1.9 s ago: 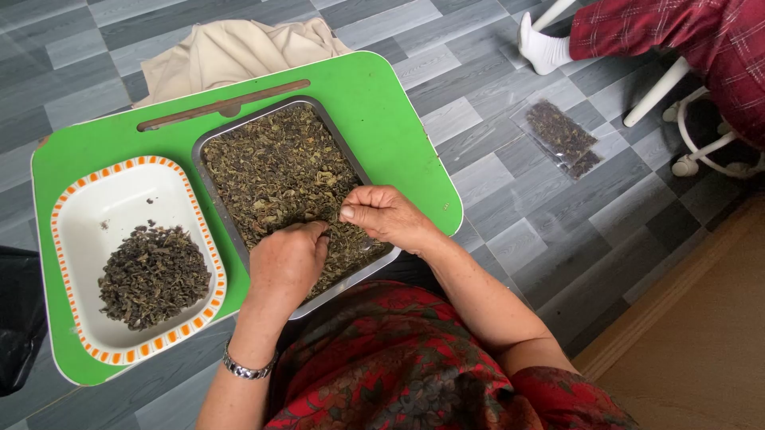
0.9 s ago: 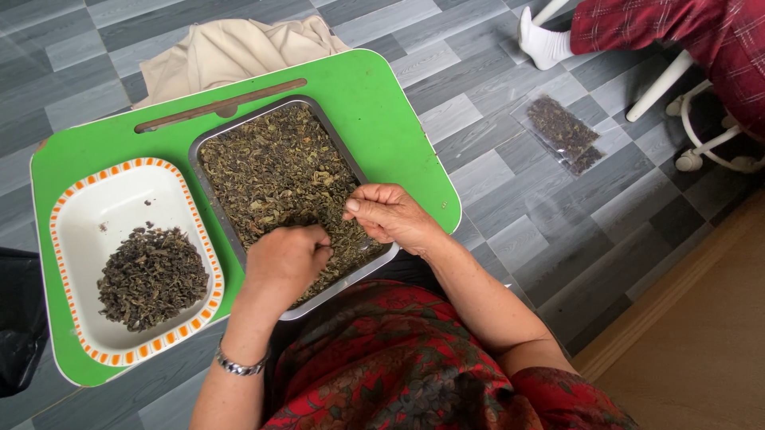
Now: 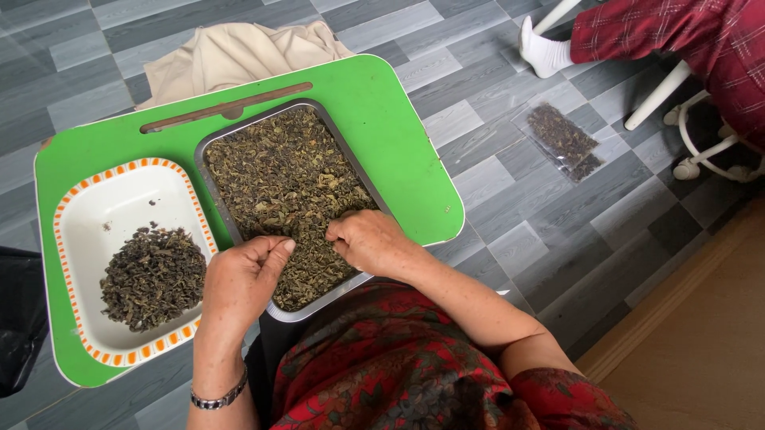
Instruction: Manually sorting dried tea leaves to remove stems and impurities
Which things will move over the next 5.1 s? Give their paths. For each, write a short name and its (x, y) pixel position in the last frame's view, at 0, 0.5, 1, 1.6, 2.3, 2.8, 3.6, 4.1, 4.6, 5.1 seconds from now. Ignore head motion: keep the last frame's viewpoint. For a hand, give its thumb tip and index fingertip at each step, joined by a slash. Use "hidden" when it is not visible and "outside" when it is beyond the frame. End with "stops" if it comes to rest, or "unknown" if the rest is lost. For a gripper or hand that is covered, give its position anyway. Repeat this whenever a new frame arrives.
left hand: (286, 247)/(291, 249) (289, 248)/(294, 245) (311, 243)/(318, 234) (320, 236)/(326, 235) (232, 247)/(235, 241) (87, 265)/(96, 259) (75, 288)/(59, 262) (191, 280)/(188, 266) (166, 270)/(170, 262) (153, 269)/(150, 261)
right hand: (335, 243)/(325, 240) (337, 247)/(330, 246) (346, 218)/(345, 225) (351, 219)/(353, 228) (304, 187)/(299, 206) (108, 174)/(96, 220) (163, 180)/(129, 196) (361, 152)/(330, 173) (400, 157)/(368, 174) (402, 158)/(370, 176)

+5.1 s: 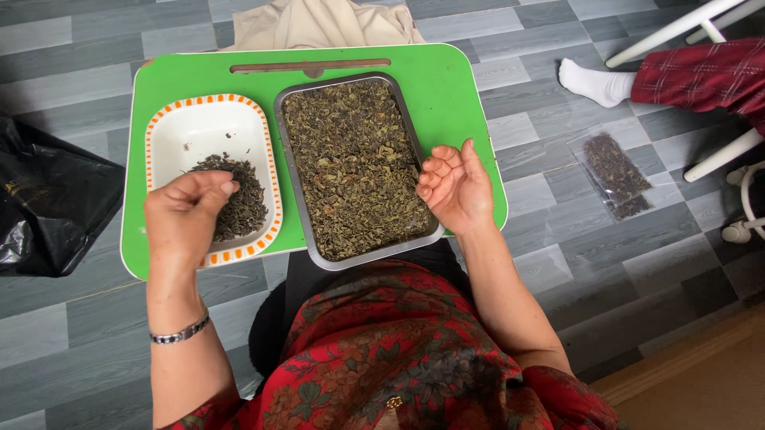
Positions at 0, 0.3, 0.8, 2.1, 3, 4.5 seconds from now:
left hand: (231, 185)/(230, 177) (258, 199)/(254, 187) (240, 178)/(240, 176) (370, 197)/(372, 184) (168, 166)/(159, 154) (219, 151)/(196, 135)
right hand: (470, 143)/(437, 152) (472, 144)/(438, 153) (474, 145)/(452, 151) (423, 177)/(427, 173) (495, 160)/(496, 161) (493, 141)/(501, 128)

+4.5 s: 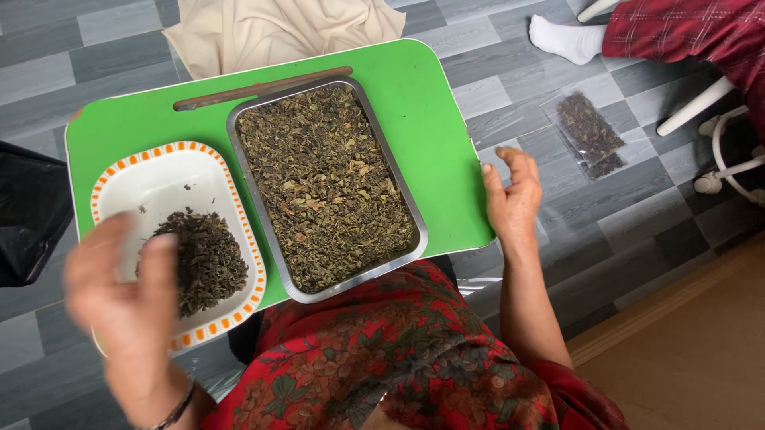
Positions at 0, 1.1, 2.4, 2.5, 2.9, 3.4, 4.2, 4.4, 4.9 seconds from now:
left hand: (163, 237)/(128, 221) (394, 224)/(393, 221) (361, 174)/(365, 164) (351, 167)/(358, 156) (340, 167)/(350, 150) (343, 165)/(356, 158) (350, 169)/(359, 160) (361, 178)/(370, 170) (375, 245)/(393, 242)
right hand: (489, 168)/(497, 151) (393, 189)/(392, 170) (377, 215)/(373, 202) (378, 223)/(372, 220) (391, 215)/(389, 214) (382, 205)/(382, 204) (366, 232)/(372, 237) (379, 218)/(381, 218) (413, 200)/(416, 198)

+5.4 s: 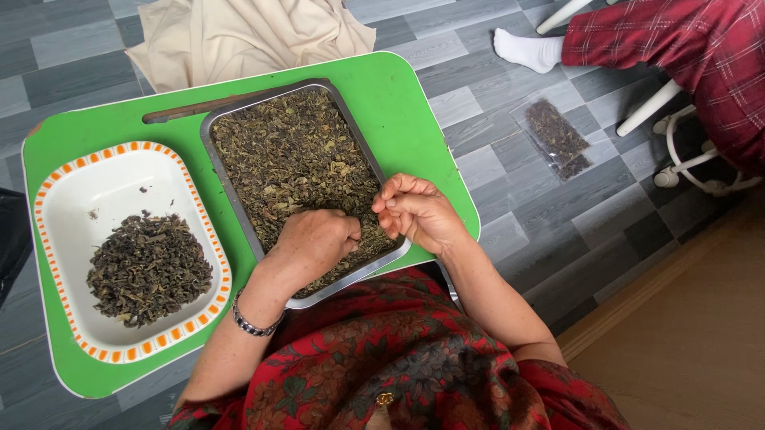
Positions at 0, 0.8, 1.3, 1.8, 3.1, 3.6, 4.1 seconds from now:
left hand: (351, 244)/(356, 246) (333, 216)/(339, 212) (332, 215)/(326, 209) (302, 190)/(304, 199) (254, 177)/(254, 169) (265, 177)/(266, 169) (276, 181)/(277, 171)
right hand: (387, 202)/(386, 195) (344, 228)/(336, 223) (338, 228)/(340, 234) (343, 223)/(342, 226) (346, 226)/(332, 233) (331, 223)/(324, 211) (334, 212)/(332, 218)

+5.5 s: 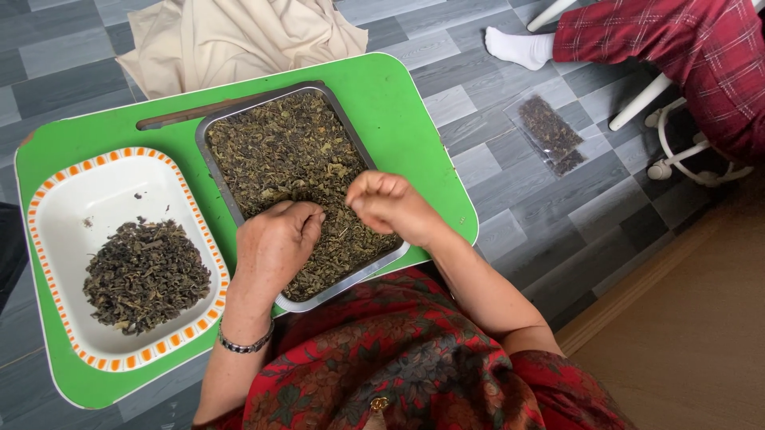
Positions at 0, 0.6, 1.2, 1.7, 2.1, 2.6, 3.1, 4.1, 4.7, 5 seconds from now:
left hand: (316, 216)/(319, 217) (307, 205)/(311, 201) (316, 229)/(319, 228) (301, 202)/(308, 201) (284, 192)/(292, 197) (269, 192)/(275, 191) (266, 191)/(274, 196) (268, 187)/(280, 201) stops
right hand: (355, 203)/(349, 202) (352, 229)/(346, 238) (359, 210)/(358, 205) (355, 200)/(340, 204) (346, 196)/(339, 209) (343, 223)/(335, 214) (342, 224)/(339, 223) (357, 212)/(350, 215) (353, 217)/(345, 213) (348, 212)/(340, 216)

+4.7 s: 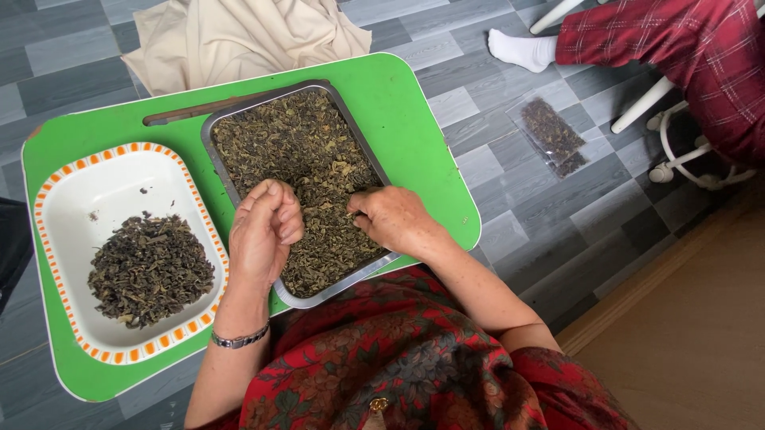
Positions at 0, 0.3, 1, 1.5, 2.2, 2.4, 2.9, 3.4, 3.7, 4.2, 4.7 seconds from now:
right hand: (358, 218)/(351, 214) (353, 214)/(346, 217) (350, 194)/(355, 202) (348, 189)/(352, 206) (352, 182)/(354, 208) (355, 178)/(350, 203) (342, 228)/(330, 224) (345, 217)/(341, 217) (344, 210)/(341, 211) (355, 196)/(349, 195) (365, 214)/(359, 214)

